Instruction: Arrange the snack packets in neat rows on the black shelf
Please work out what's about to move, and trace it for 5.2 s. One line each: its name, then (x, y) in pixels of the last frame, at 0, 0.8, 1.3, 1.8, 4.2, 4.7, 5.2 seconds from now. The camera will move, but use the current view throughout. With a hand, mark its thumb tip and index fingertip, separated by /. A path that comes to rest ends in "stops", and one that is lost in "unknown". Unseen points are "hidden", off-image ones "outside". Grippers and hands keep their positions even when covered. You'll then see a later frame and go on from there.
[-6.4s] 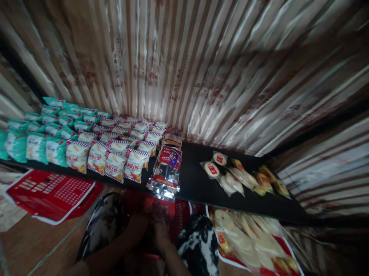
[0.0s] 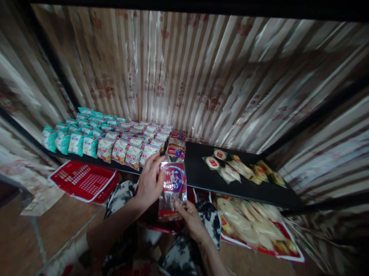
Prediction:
red and silver foil snack packet: (172, 190) (184, 193) (182, 150) (177, 145) stops
left hand: (162, 170)/(165, 160) (177, 197)/(179, 192) (174, 162)/(176, 151) (172, 152)/(173, 144) unknown
right hand: (176, 202)/(170, 201) (190, 186)/(188, 185) (186, 147)/(185, 147) (181, 143)/(182, 142) (165, 220)/(162, 220) (160, 216)/(158, 217) (166, 211)/(161, 211)

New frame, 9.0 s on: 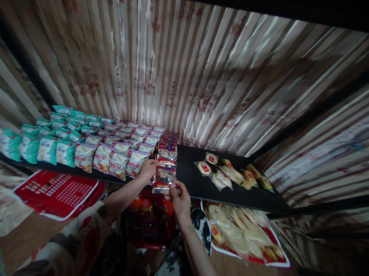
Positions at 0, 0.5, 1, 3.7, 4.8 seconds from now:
red and silver foil snack packet: hidden hidden hidden (148, 210) (165, 199)
left hand: (157, 162)/(159, 163) (157, 162)/(159, 163) (157, 162)/(159, 163) (149, 219)/(152, 219) (158, 211)/(160, 206)
right hand: (171, 184)/(173, 182) (171, 181)/(170, 180) (168, 183)/(169, 178) (155, 218)/(151, 216) (172, 207)/(168, 199)

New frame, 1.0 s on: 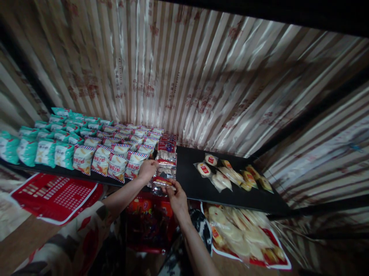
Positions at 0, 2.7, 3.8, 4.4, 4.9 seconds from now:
red and silver foil snack packet: hidden (148, 213) (164, 201) (177, 204) (180, 171)
left hand: (156, 164)/(159, 165) (148, 221)/(151, 222) (157, 214)/(160, 208) (173, 213)/(175, 210) (171, 176)/(168, 166)
right hand: (168, 185)/(169, 180) (155, 221)/(151, 219) (172, 209)/(168, 201) (185, 195)/(184, 190) (188, 172)/(191, 168)

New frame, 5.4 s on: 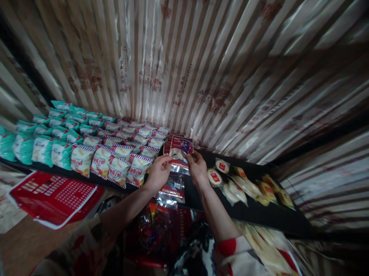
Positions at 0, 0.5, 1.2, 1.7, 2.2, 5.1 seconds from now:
red and silver foil snack packet: (180, 155) (176, 154) (180, 152) (187, 157) (177, 156) (173, 170)
left hand: (168, 165)/(173, 160) (168, 164)/(172, 159) (170, 156)/(169, 151) (170, 154)/(171, 150) (165, 164)/(167, 159) unknown
right hand: (187, 154)/(191, 151) (183, 154)/(182, 151) (188, 153)/(186, 150) (195, 156)/(195, 153) (185, 159)/(184, 156) unknown

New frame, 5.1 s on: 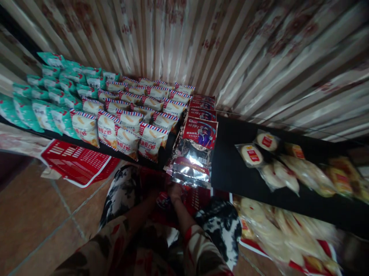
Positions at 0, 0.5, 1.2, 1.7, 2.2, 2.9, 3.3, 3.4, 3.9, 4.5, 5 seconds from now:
red and silver foil snack packet: hidden (164, 199) (142, 227) (183, 237) (222, 135) (206, 107) stops

